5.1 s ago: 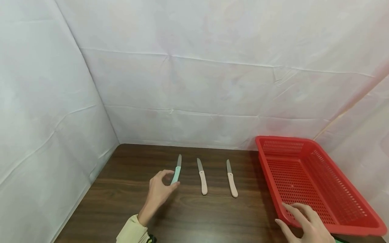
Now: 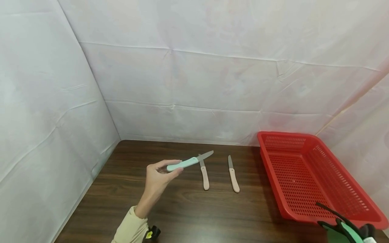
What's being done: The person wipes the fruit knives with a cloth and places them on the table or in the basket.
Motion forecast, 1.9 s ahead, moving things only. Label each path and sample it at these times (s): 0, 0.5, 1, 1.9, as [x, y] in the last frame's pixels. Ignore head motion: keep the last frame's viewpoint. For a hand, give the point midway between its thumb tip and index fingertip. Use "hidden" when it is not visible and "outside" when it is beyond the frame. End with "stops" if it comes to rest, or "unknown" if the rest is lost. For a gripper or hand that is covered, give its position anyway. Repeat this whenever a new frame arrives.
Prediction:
mint-green handled fruit knife: [191, 161] [195, 167] [200, 172] hidden
left hand: [179, 167] [182, 172] [186, 178] unknown

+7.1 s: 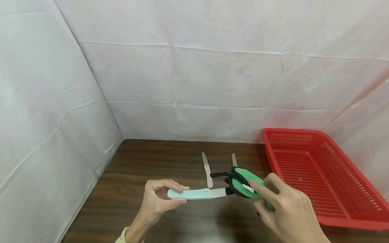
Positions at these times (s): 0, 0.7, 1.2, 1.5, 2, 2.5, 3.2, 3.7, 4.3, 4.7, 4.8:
green cloth with black trim: [249, 184] [239, 181] [233, 184] [233, 186] [240, 189] [244, 188] [240, 183] [231, 184] [231, 189] [241, 189] [243, 189]
left hand: [182, 199] [188, 196] [190, 196] [188, 197] [180, 199] [179, 199] [183, 198] [186, 197] [183, 198] [176, 198] [175, 198]
right hand: [253, 193] [243, 191] [236, 198] [235, 202] [243, 205] [248, 201] [245, 193] [237, 194] [233, 200] [247, 202] [249, 202]

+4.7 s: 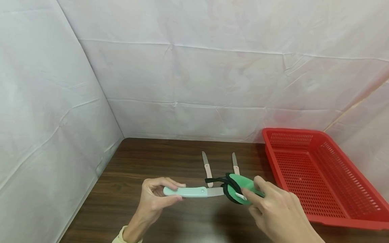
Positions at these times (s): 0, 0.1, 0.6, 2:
right hand: [247, 201] [250, 201] [255, 197] unknown

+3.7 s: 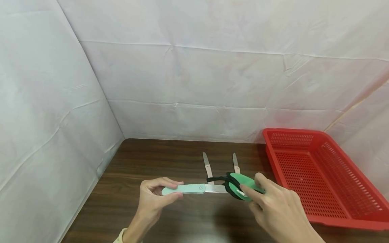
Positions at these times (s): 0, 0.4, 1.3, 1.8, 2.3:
mint-green handled fruit knife: [195, 188] [196, 188] [205, 188] [201, 189] hidden
green cloth with black trim: [243, 186] [246, 182] [229, 183] [234, 186] hidden
left hand: [177, 194] [178, 194] [188, 193] [182, 195] unknown
right hand: [246, 197] [251, 192] [230, 196] [237, 200] unknown

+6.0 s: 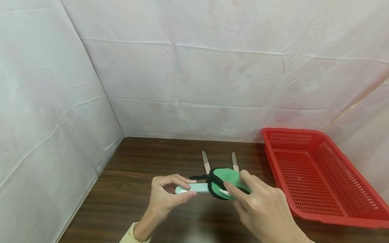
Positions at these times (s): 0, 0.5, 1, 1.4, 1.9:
mint-green handled fruit knife: [205, 188] [204, 187] [195, 180] [200, 170] hidden
green cloth with black trim: [227, 183] [233, 185] [246, 183] [253, 190] hidden
left hand: [190, 194] [185, 193] [174, 187] [180, 177] unknown
right hand: [228, 192] [236, 198] [251, 194] [258, 200] unknown

